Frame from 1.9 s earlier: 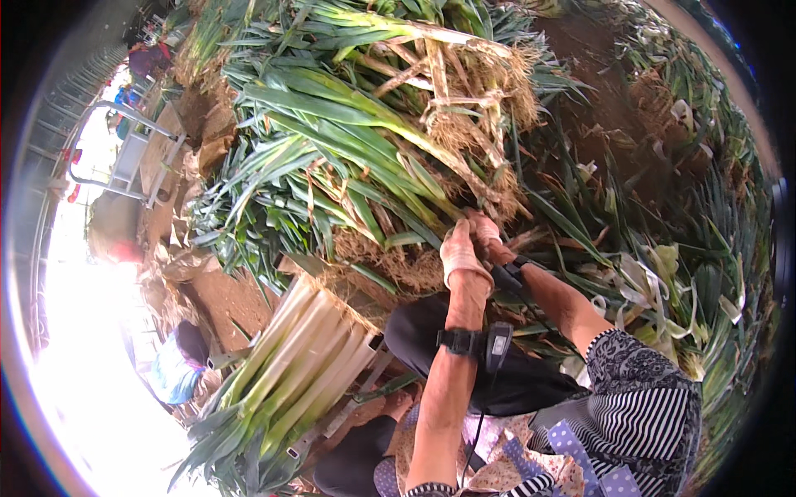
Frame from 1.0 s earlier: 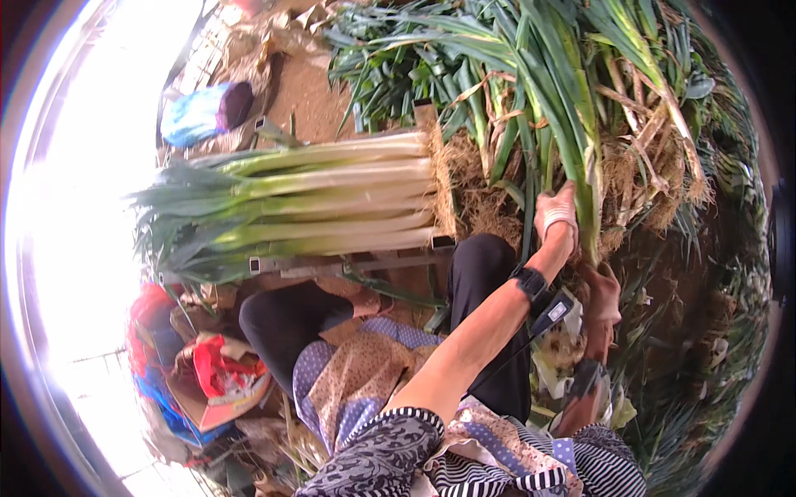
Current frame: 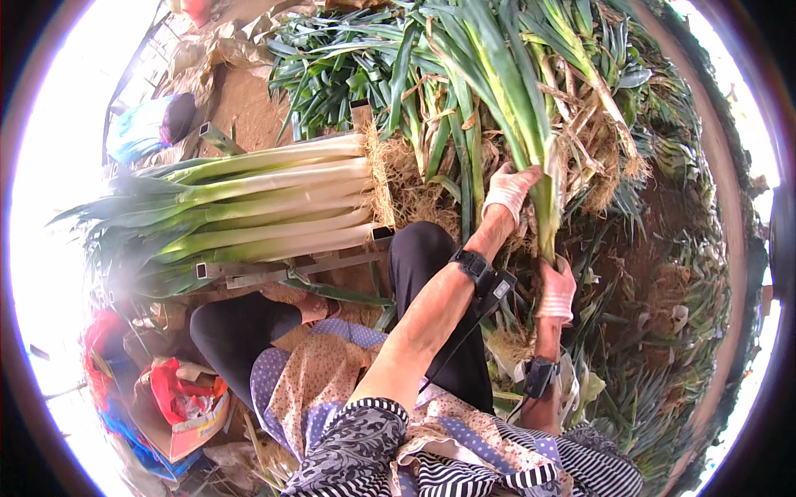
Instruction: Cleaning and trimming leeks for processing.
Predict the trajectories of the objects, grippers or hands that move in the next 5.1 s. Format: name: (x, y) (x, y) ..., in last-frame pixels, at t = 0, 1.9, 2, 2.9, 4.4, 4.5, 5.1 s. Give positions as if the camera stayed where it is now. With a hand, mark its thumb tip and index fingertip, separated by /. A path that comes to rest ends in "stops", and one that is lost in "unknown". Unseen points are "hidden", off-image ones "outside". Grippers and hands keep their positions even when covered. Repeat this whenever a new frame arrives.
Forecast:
slender leek with green leaves: (535, 149) (502, 191) (534, 197) (510, 184) (468, 192) (546, 216) (489, 198)
left hand: (540, 167)/(532, 163) (504, 142)/(504, 156) (537, 160)/(536, 175) (501, 136)/(508, 151) (463, 134)/(504, 169) (552, 162)/(580, 202) (439, 121)/(499, 148)
right hand: (542, 258)/(546, 255) (552, 365)/(554, 363) (558, 406)/(559, 402) (572, 315)/(577, 313) (510, 336)/(515, 341) (548, 384)/(551, 382) (525, 345)/(541, 321)

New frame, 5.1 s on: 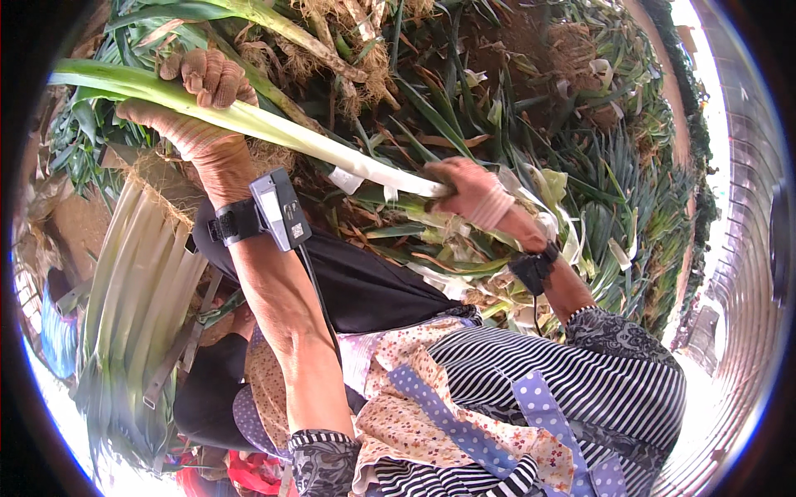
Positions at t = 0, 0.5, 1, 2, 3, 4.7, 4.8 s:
slender leek with green leaves: (236, 116) (241, 104) (242, 97) (245, 99) (251, 101) (279, 121) (280, 122)
left hand: (109, 132)/(175, 76) (155, 71)/(184, 64) (135, 85)/(184, 49) (151, 65)/(190, 43) (178, 58)/(201, 59) (195, 77)/(205, 86) (195, 78)/(205, 87)
right hand: (437, 201)/(435, 164) (408, 169)/(438, 125) (414, 123)/(406, 108) (486, 216)/(492, 215) (446, 166)/(464, 125) (463, 201)/(482, 159) (464, 197)/(481, 160)

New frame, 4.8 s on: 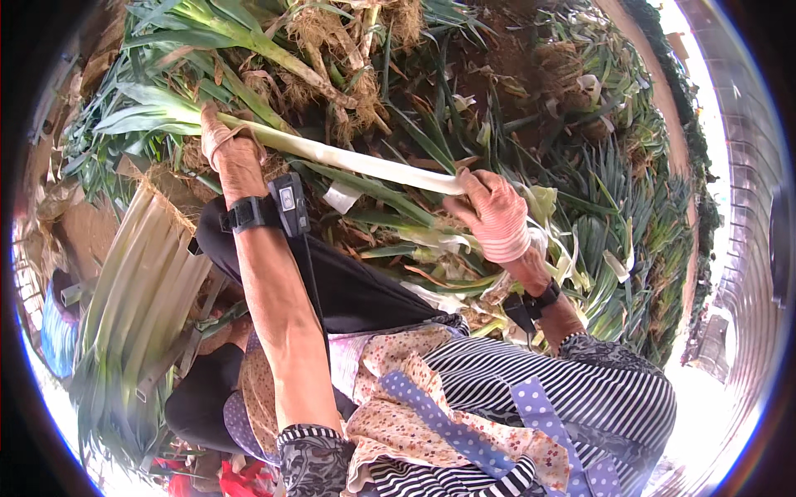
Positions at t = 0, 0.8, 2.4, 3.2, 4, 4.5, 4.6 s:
slender leek with green leaves: (280, 140) (233, 128) hidden hidden hidden hidden hidden
thick leek with green leaves: (274, 52) (274, 52) hidden (221, 35) (219, 50) (255, 48) (264, 54)
left hand: (206, 99)/(215, 108) (156, 114)/(207, 90) outside (143, 170)/(150, 162) (259, 96)/(279, 98) (370, 124)/(369, 143) (333, 107)/(344, 123)
right hand: (448, 208)/(461, 173) (427, 213)/(433, 175) (395, 148)/(395, 133) (336, 89)/(349, 80) (402, 156)/(418, 140) (436, 160)/(458, 150) (433, 169)/(454, 157)

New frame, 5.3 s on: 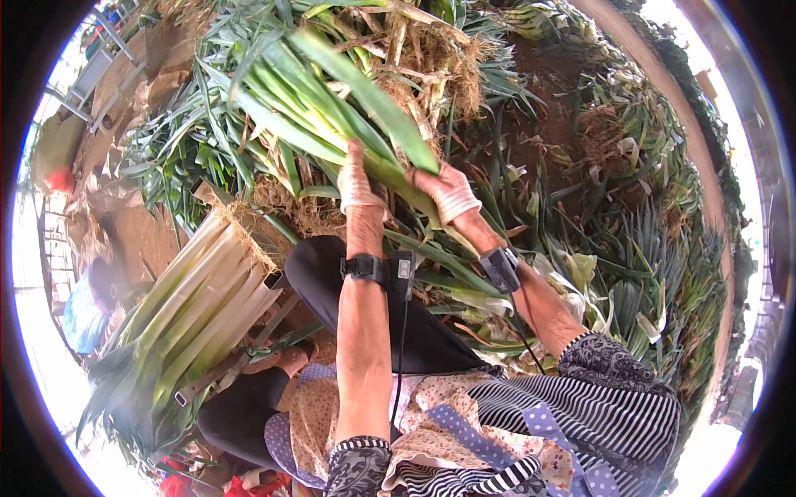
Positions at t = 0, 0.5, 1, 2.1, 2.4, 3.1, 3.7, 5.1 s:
thick leek with green leaves: (376, 168) (356, 184) (392, 177) (361, 191) (375, 195) (355, 182) (359, 183) (349, 185)
left hand: (354, 137)/(363, 145) (298, 143)/(316, 141) (363, 133)/(376, 135) (279, 154)/(327, 149) (259, 155)/(315, 146) (302, 141)/(307, 153) (317, 134)/(323, 141) (262, 167)/(308, 147)
right hand: (425, 175)/(422, 162) (553, 331)/(557, 319) (416, 179)/(400, 152) (424, 225)/(415, 222) (538, 297)/(533, 293) (424, 218)/(435, 171) (401, 225)/(394, 185) (436, 210)/(450, 181)

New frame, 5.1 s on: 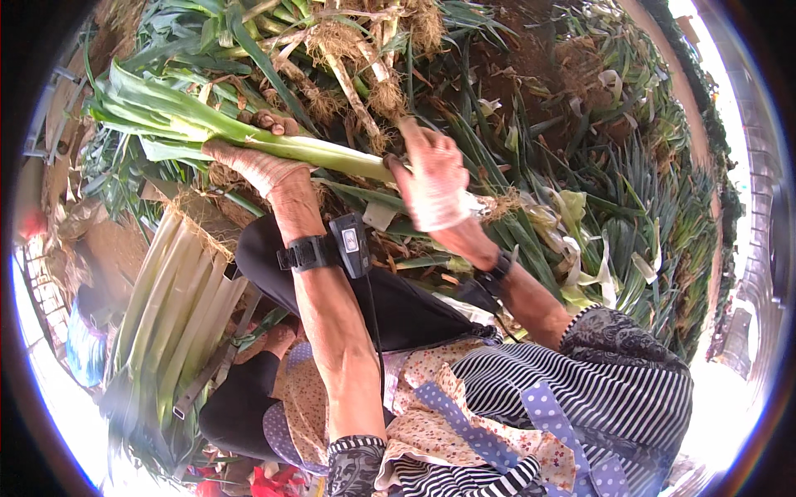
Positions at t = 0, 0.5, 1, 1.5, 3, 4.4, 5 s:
thick leek with green leaves: (292, 148) (285, 147) (290, 153) (305, 168) (286, 166) (290, 170) (304, 168)
left hand: (193, 153)/(242, 116) (194, 138)/(257, 112) (209, 132)/(266, 112) (201, 129)/(265, 111) (194, 152)/(249, 131) (176, 133)/(246, 121) (205, 146)/(241, 136)
right hand: (399, 159)/(412, 124) (400, 165)/(404, 147) (379, 225)/(367, 163) (472, 223)/(450, 204) (380, 178)/(381, 154) (527, 257)/(532, 252) (473, 214)/(470, 206)

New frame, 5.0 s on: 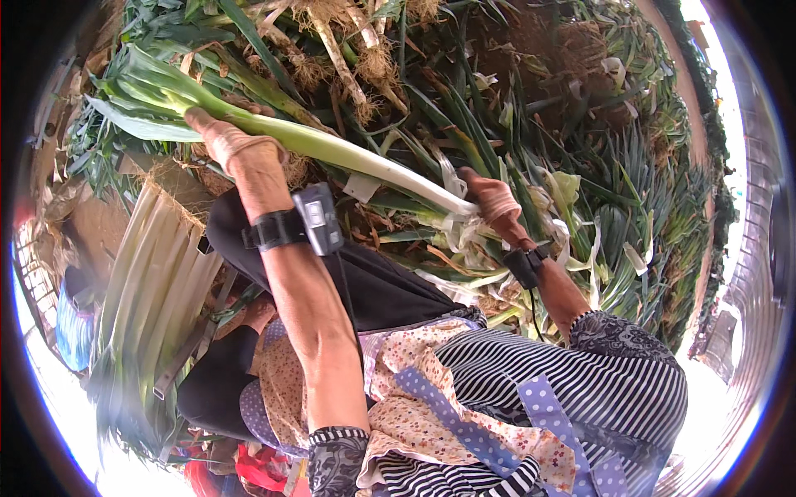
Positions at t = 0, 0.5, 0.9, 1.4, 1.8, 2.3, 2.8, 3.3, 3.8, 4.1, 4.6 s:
thick leek with green leaves: (286, 133) (273, 136) (307, 116) (285, 125) (261, 132) (285, 122) (285, 129) (286, 127) (288, 126) (289, 132) (291, 122)
left hand: (184, 111)/(222, 100) (160, 126)/(193, 116) (193, 99)/(214, 102) (189, 105)/(208, 112) (179, 115)/(207, 108) (199, 89)/(223, 96) (193, 89)/(216, 99) (191, 93)/(217, 101) (197, 92)/(223, 102) (195, 98)/(221, 106) (209, 90)/(233, 96)
right hand: (464, 188)/(462, 180) (517, 211)/(528, 191) (507, 185)/(501, 187) (496, 143)/(501, 129) (424, 151)/(422, 145) (441, 172)/(448, 157) (461, 190)/(467, 161) (489, 204)/(492, 208) (466, 215)/(473, 180) (481, 205)/(486, 204) (477, 212)/(485, 194)

